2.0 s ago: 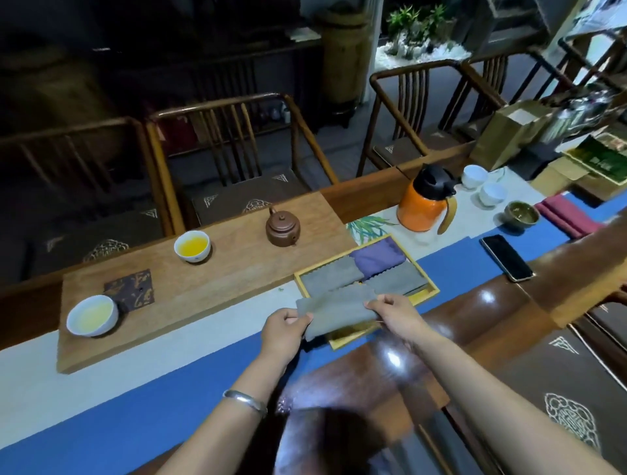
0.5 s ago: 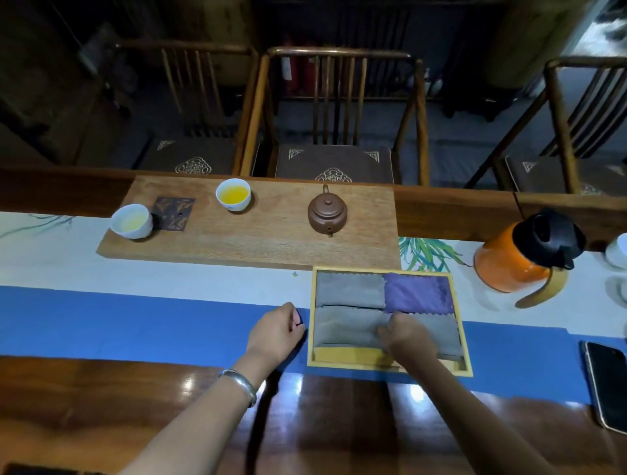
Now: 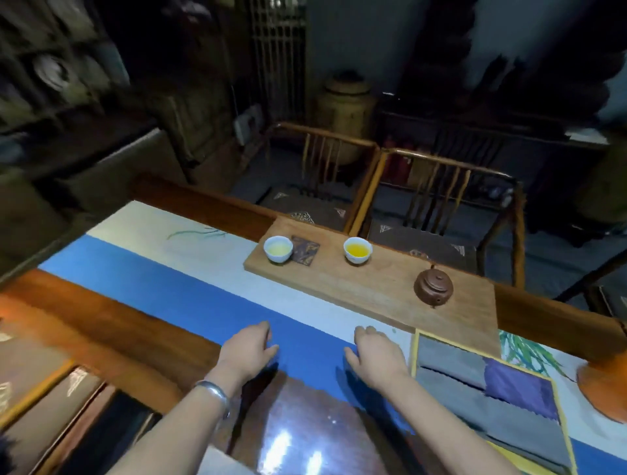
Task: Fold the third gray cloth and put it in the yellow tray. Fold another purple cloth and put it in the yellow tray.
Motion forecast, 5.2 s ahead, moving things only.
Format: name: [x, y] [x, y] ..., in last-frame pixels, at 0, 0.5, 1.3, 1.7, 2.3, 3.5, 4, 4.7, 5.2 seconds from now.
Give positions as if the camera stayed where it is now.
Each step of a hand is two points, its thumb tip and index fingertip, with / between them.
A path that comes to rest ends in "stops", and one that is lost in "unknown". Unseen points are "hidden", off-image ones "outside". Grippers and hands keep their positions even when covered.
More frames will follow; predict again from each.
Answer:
purple cloth with floral print: hidden outside outside outside outside [86, 344] [280, 383] [300, 358] [305, 352]
left hand: [276, 342]/[266, 339] outside outside outside outside [46, 320]/[39, 327] [252, 347]/[241, 354] [260, 322]/[267, 319] [274, 340]/[280, 333]
right hand: [348, 343]/[360, 337] [1, 397]/[26, 371] outside outside outside [122, 336]/[132, 331] [338, 392]/[344, 393] [360, 382]/[360, 372] [333, 390]/[346, 383]

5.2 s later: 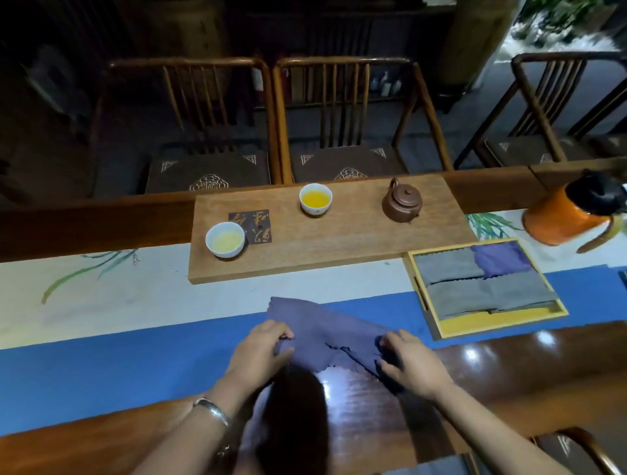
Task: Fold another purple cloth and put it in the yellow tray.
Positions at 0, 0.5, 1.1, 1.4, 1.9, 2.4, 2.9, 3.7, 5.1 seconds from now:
purple cloth with floral print: [326, 338] [333, 339] [336, 336] [355, 295] [356, 312] [348, 390] [338, 370] [337, 367] [335, 353]
left hand: [291, 348]/[291, 337] [289, 341]/[295, 330] [280, 294]/[281, 302] [273, 238]/[284, 243] [258, 278]/[270, 288] [259, 381]/[248, 400] [260, 350]/[253, 361] [276, 343]/[268, 345] [260, 378]/[262, 370]
right hand: [378, 359]/[383, 343] [385, 349]/[384, 345] [418, 312]/[423, 327] [447, 263]/[449, 273] [443, 313]/[455, 323] [433, 385]/[449, 399] [411, 343]/[416, 350] [402, 351]/[408, 341] [414, 382]/[409, 369]

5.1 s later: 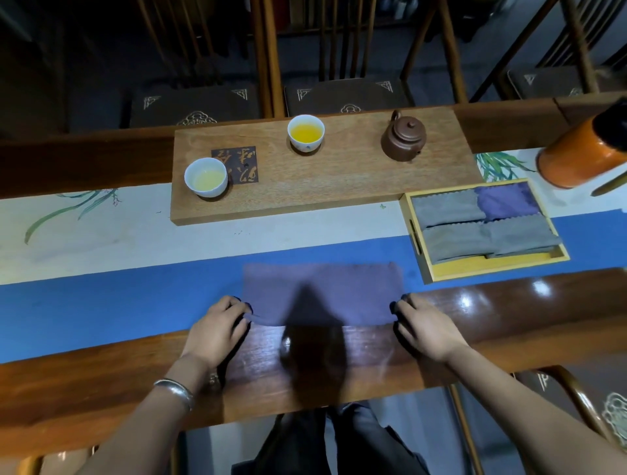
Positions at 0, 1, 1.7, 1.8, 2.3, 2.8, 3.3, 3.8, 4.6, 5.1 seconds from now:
purple cloth with floral print: [322, 294] [324, 300] [324, 301] [324, 301] [320, 300] [345, 292] [364, 296] [366, 295] [432, 272] [506, 235]
left hand: [247, 316]/[249, 310] [243, 289]/[241, 300] [232, 318]/[233, 321] [243, 319]/[241, 322] [259, 306]/[254, 299] [322, 287]/[315, 266] [335, 289]/[339, 276] [347, 300]/[328, 297] [407, 254]/[398, 261] [476, 227]/[467, 238]
right hand: [400, 322]/[397, 310] [407, 283]/[414, 291] [404, 308]/[412, 315] [388, 312]/[397, 319] [331, 306]/[333, 291] [319, 308]/[331, 295] [393, 299]/[395, 306] [396, 296]/[411, 300] [464, 278]/[469, 285] [545, 232]/[561, 239]

